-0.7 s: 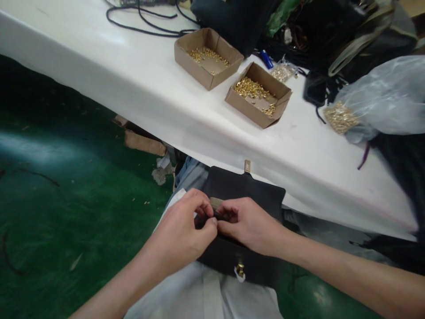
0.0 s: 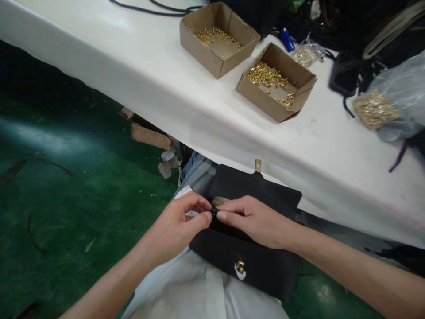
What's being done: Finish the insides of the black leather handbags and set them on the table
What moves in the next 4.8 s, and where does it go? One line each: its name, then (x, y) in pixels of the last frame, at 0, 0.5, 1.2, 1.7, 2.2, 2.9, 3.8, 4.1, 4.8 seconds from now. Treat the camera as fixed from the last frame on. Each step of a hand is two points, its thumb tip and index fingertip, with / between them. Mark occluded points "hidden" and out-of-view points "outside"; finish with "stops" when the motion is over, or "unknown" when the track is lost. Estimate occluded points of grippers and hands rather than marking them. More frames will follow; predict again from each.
black leather handbag with gold clasp: (244, 236) (243, 235) (239, 236) (238, 238) (238, 234) (238, 233) (238, 230) (247, 234) (242, 239)
left hand: (212, 214)/(212, 214) (211, 212)/(210, 214) (206, 211)/(206, 219) (207, 212)/(208, 218) (210, 211)/(209, 218) (206, 214)/(208, 222) (206, 217)/(206, 223) (198, 227)/(217, 213) (196, 214)/(205, 218)
right hand: (216, 215)/(238, 228) (216, 219)/(228, 230) (208, 225)/(231, 236) (213, 222)/(224, 234) (215, 225)/(213, 228) (211, 226)/(214, 234) (214, 226)/(215, 231) (213, 233)/(211, 235) (207, 220)/(205, 228)

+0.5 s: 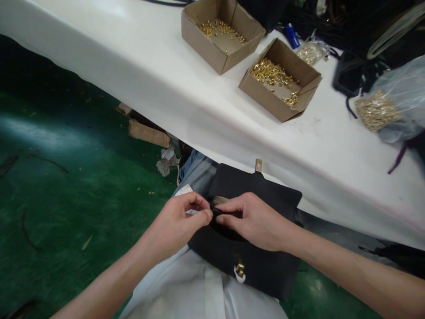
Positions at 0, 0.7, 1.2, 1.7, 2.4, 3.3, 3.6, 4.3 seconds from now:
left hand: (212, 212)/(211, 215) (207, 212)/(207, 220) (208, 212)/(209, 219) (211, 212)/(210, 219) (207, 214)/(209, 223) (207, 217)/(207, 223) (199, 227)/(218, 214) (197, 214)/(205, 218)
right hand: (217, 219)/(229, 231) (209, 226)/(233, 237) (214, 222)/(225, 235) (216, 226)/(213, 228) (212, 226)/(215, 235) (215, 226)/(216, 232) (213, 234)/(211, 235) (208, 220)/(205, 228)

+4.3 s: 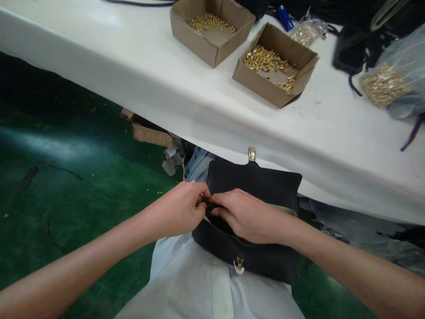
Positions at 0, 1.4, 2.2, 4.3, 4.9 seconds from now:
black leather handbag with gold clasp: (248, 227) (243, 227) (242, 229) (269, 228) (259, 243)
left hand: (202, 205)/(210, 209) (198, 204)/(204, 211) (198, 207)/(204, 208) (248, 167)/(256, 174) (240, 171)/(249, 181)
right hand: (213, 210)/(211, 219) (209, 213)/(220, 221) (208, 214)/(209, 224) (242, 172)/(244, 182) (244, 185)/(252, 192)

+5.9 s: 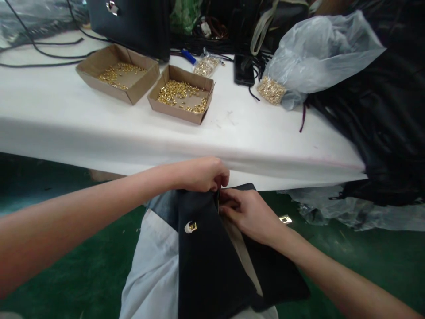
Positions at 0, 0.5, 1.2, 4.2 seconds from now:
black leather handbag with gold clasp: (226, 255) (222, 250) (202, 268) (216, 222)
left hand: (210, 186)/(223, 190) (204, 183)/(218, 188) (226, 189)/(241, 192) (249, 248)/(247, 235)
right hand: (222, 207)/(214, 206) (212, 200)/(210, 198) (226, 200)/(223, 203) (127, 53)/(130, 61)

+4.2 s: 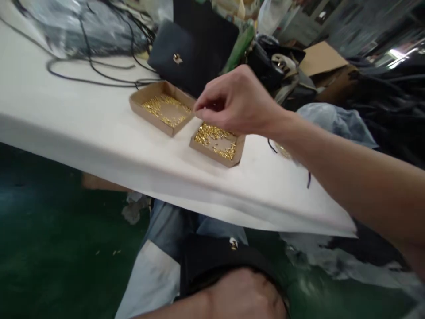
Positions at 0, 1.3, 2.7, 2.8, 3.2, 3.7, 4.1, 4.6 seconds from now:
black leather handbag with gold clasp: (229, 275) outside outside outside outside outside outside outside
left hand: (267, 318)/(266, 300) outside (286, 310)/(276, 313) (286, 311)/(276, 314) (282, 311)/(275, 313) (278, 309)/(278, 312) (277, 304)/(275, 309) (279, 308)/(275, 310)
right hand: (202, 117)/(198, 119) (282, 302)/(286, 315) (303, 305)/outside (303, 305)/outside (304, 306)/outside (306, 306)/outside (303, 302)/(304, 318) (305, 307)/outside

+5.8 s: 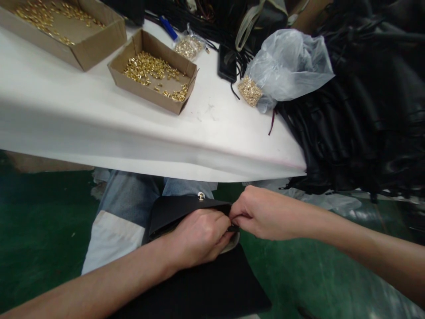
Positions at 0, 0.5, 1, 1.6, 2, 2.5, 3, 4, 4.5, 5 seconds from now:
black leather handbag with gold clasp: (198, 268) (200, 268) (202, 265) (201, 266) (207, 263) (200, 271) (200, 270) (196, 266) (202, 266) (189, 274)
left hand: (232, 232)/(226, 235) (233, 233)/(228, 236) (229, 226)/(226, 232) (225, 227)/(227, 225) (176, 234)/(197, 213) (176, 252)/(184, 255) (157, 256)/(190, 230) (136, 246)/(147, 238) (141, 253)/(146, 232) (139, 254)/(153, 236)
right hand: (242, 222)/(247, 234) (246, 224)/(253, 236) (248, 225)/(260, 234) (234, 227)/(243, 228) (242, 224)/(240, 227) (239, 228)/(239, 234) (243, 222)/(243, 228) (244, 225)/(240, 236) (244, 225)/(244, 226) (193, 242)/(190, 241)

